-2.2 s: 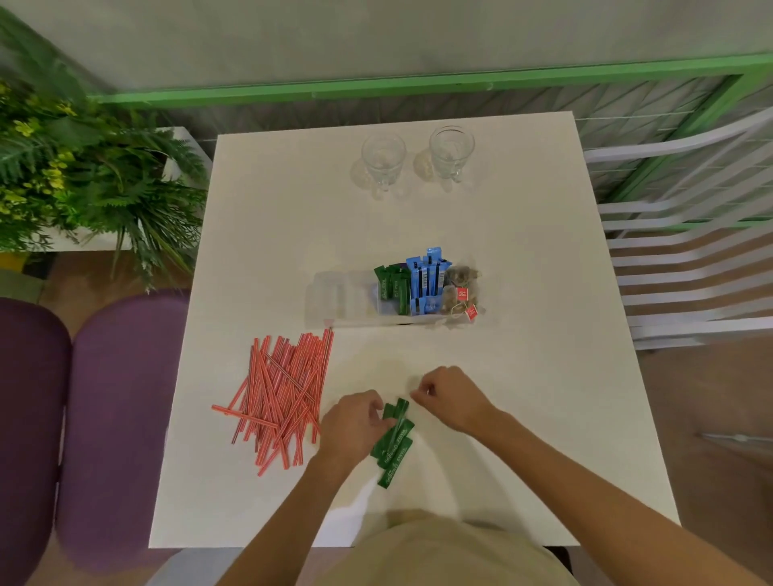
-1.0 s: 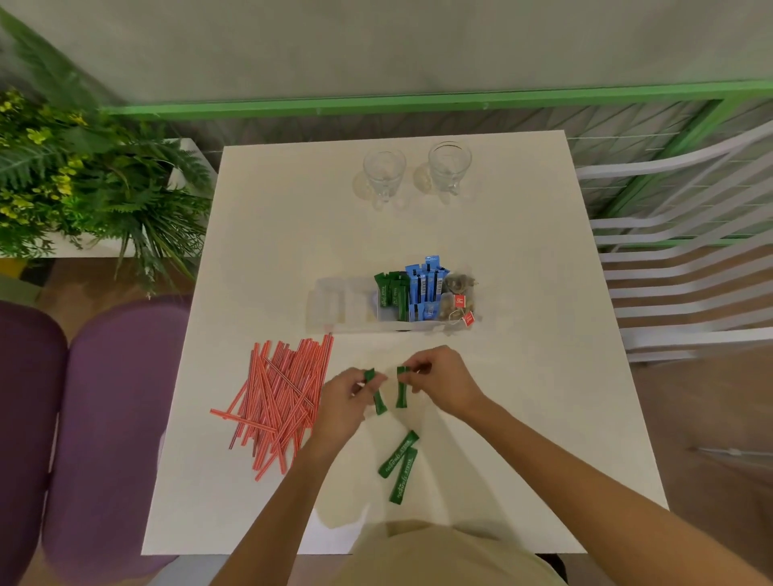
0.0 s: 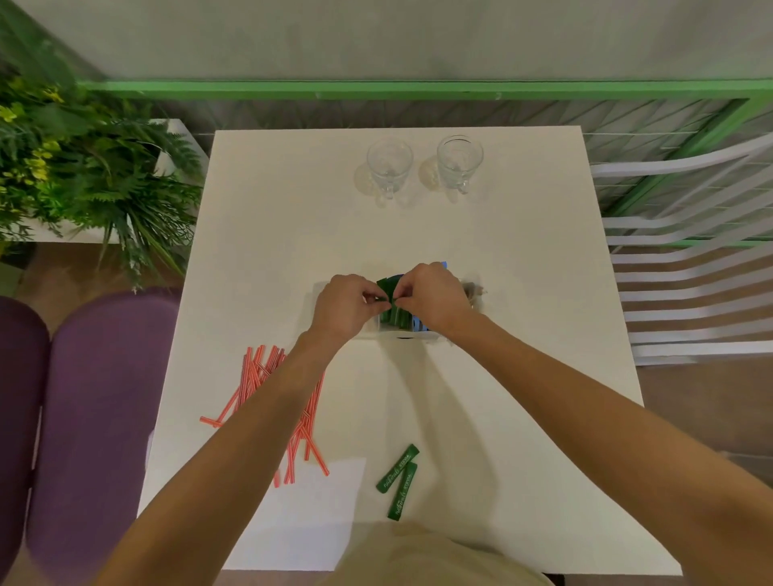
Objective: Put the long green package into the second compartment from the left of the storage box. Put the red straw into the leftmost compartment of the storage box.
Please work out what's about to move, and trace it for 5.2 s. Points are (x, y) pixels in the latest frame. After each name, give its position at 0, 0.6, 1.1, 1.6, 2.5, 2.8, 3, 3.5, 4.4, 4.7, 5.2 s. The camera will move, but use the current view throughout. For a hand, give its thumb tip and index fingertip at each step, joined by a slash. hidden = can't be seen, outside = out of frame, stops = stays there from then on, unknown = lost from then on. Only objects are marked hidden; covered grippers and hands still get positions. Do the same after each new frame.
long green packet: (397, 468) (397, 468) (397, 468) (399, 464) (405, 470) (404, 463) (395, 413) (387, 299) (393, 306) hidden hidden
long green packet: (402, 491) (402, 491) (402, 491) (418, 490) (419, 476) (421, 468) (418, 414) (406, 301) (404, 306) hidden hidden
left hand: (389, 305)/(387, 299) (378, 305)/(376, 298) (397, 439)/(398, 427) (398, 469)/(400, 458) (404, 465)/(407, 456) (404, 457)/(407, 444) (392, 410)/(395, 397) (383, 295)/(380, 290) (387, 309)/(390, 300) (385, 362)/(392, 364) (405, 464)/(421, 463)
right hand: (405, 300)/(396, 301) (410, 286)/(405, 283) (414, 449)/(437, 466) (420, 465)/(427, 467) (412, 463)/(414, 458) (414, 454)/(420, 452) (416, 399)/(421, 402) (417, 286)/(414, 286) (415, 300)/(409, 297) (441, 329)/(434, 333) (443, 450)/(440, 468)

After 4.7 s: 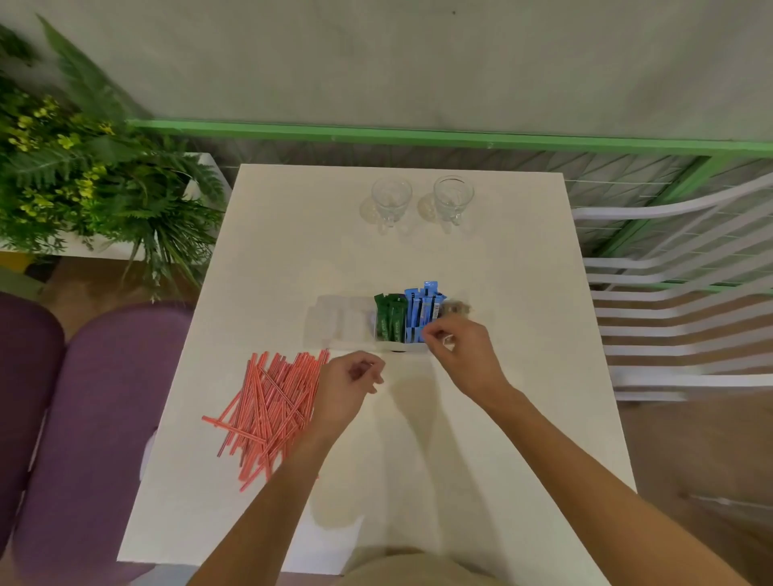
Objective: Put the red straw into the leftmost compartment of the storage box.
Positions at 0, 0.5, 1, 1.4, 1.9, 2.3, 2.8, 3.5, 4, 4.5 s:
bunch of red straws: hidden hidden hidden hidden hidden (279, 454) (297, 436) (332, 449) (327, 451) (320, 436)
left hand: (378, 367)/(384, 369) (391, 459)/(406, 459) (304, 490)/(313, 480) (243, 413)/(247, 409) (271, 422)/(255, 426) (261, 429)/(257, 440) (297, 420)/(291, 429) (312, 382)/(309, 373) (314, 396)/(327, 405) (304, 434)/(310, 429)
right hand: (429, 337)/(423, 341) (427, 446)/(423, 462) (384, 500)/(369, 510) (327, 455)/(320, 461) (327, 476)/(321, 486) (340, 455)/(333, 465) (304, 438)/(305, 443) (327, 435)/(315, 446) (319, 441)/(308, 454) (340, 436)/(330, 436)

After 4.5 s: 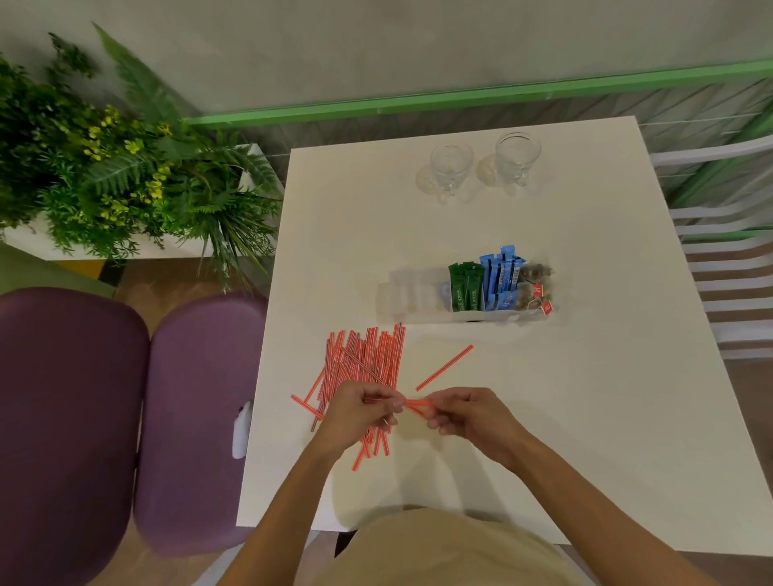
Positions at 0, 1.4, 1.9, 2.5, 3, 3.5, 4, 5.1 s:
bunch of red straws: (414, 405) (442, 442) (420, 433) (426, 410) (436, 434) (442, 439) (455, 453) (469, 443)
left hand: (399, 403)/(404, 399) (360, 403)/(361, 410) (399, 430)/(406, 438) (417, 423)/(427, 440) (438, 430)/(434, 449) (382, 379)/(397, 362) (400, 379)/(406, 379) (442, 365)/(442, 364)
right hand: (434, 404)/(424, 404) (438, 428)/(436, 437) (414, 416)/(410, 424) (421, 413)/(418, 414) (431, 423)/(427, 435) (456, 429)/(452, 436) (470, 446)/(465, 451) (483, 437)/(477, 440)

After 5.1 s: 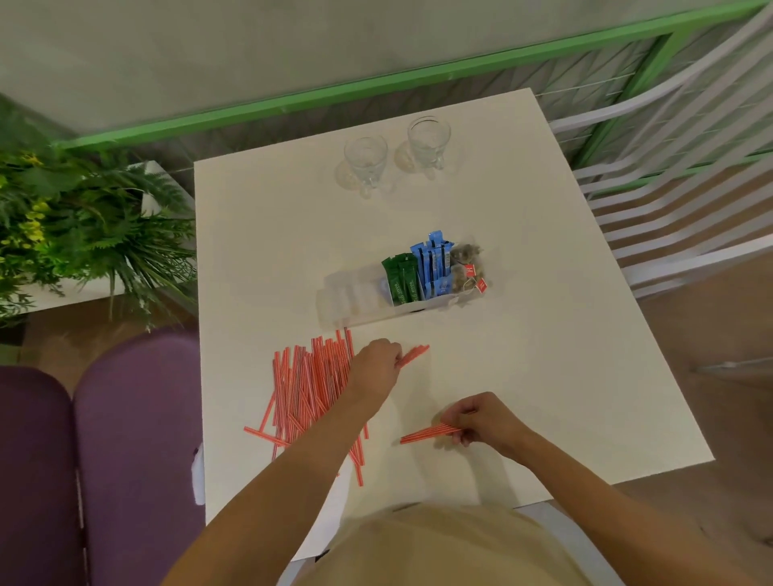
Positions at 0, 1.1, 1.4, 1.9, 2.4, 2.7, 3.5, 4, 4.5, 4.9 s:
bunch of red straws: (434, 431) (419, 435) (424, 440) (404, 452) (387, 442) (412, 444) (400, 421) (394, 417) (409, 405) (397, 408)
left hand: (395, 360)/(396, 359) (403, 434)/(404, 434) (404, 444)/(407, 440) (402, 447)/(394, 471) (359, 403)/(359, 416) (361, 393)/(336, 404) (335, 382)/(329, 395) (378, 397)/(383, 415) (401, 414)/(396, 398) (406, 415)/(400, 422)
right hand: (446, 422)/(440, 427) (429, 429)/(425, 434) (433, 409)/(432, 424) (404, 448)/(401, 451) (400, 426)/(397, 432) (424, 427)/(423, 435) (411, 406)/(408, 412) (396, 409)/(391, 414) (421, 390)/(398, 406) (407, 378)/(392, 395)

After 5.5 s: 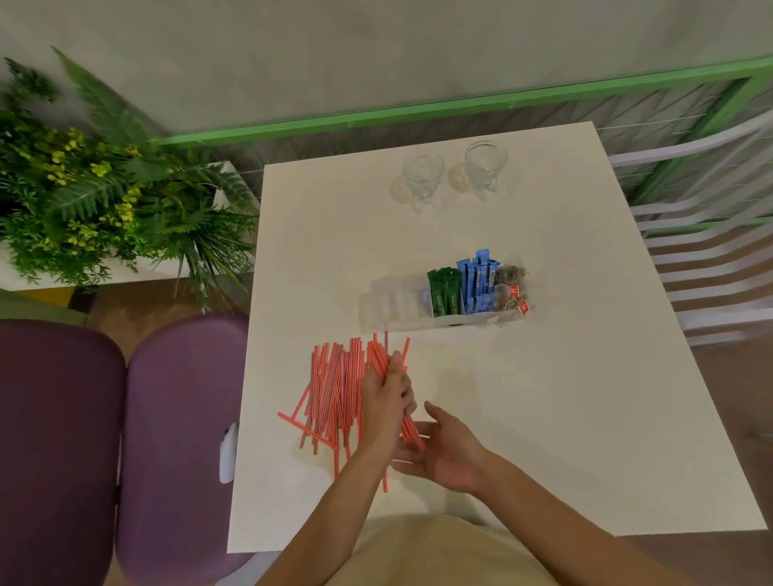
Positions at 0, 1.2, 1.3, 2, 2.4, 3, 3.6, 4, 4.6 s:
bunch of red straws: (396, 396) (404, 419) (412, 400) (407, 333) (416, 272) (416, 294) (411, 289) (412, 289) (413, 295)
left hand: (401, 354)/(401, 380) (437, 411)/(430, 412) (422, 401)/(426, 411) (401, 340)/(411, 345) (388, 342)/(393, 343) (372, 389)/(384, 394) (361, 402)/(372, 405) (361, 406)/(371, 410) (365, 411)/(375, 417)
right hand: (420, 406)/(395, 431) (405, 369)/(420, 394) (416, 360)/(430, 385) (407, 319)/(411, 332) (418, 254)/(424, 259) (406, 281)/(420, 283) (428, 276)/(410, 262) (429, 256)/(407, 256) (419, 271)/(406, 264)

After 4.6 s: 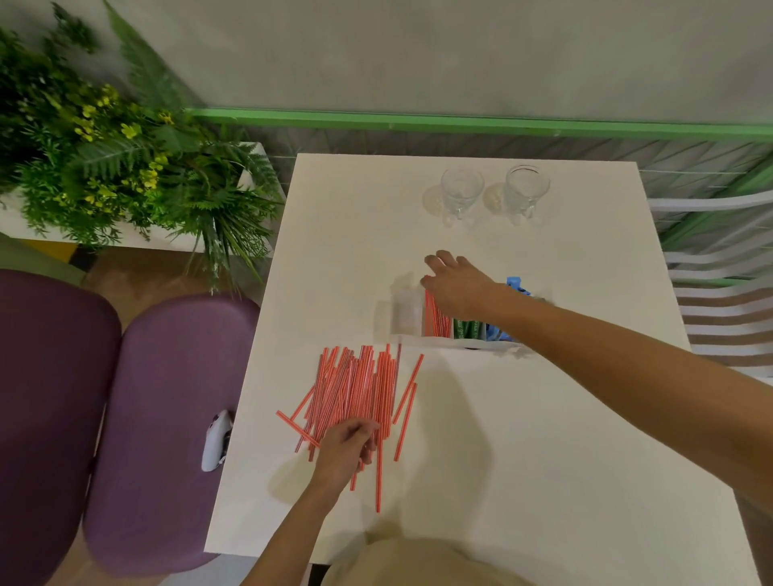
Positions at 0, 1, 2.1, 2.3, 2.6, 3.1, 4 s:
bunch of red straws: hidden (378, 409) (396, 445) (420, 463) (407, 467) (407, 455) (411, 430)
left hand: (371, 426)/(381, 433) (391, 407)/(364, 387) (397, 434)/(404, 442) (421, 458)/(431, 458) (422, 460)/(424, 467) (428, 465)/(420, 449) (414, 420)/(411, 426)
right hand: (448, 290)/(434, 280) (434, 437)/(432, 445) (430, 408)/(423, 416) (432, 400)/(424, 410) (432, 421)/(424, 433) (413, 447)/(411, 449) (421, 427)/(415, 424)

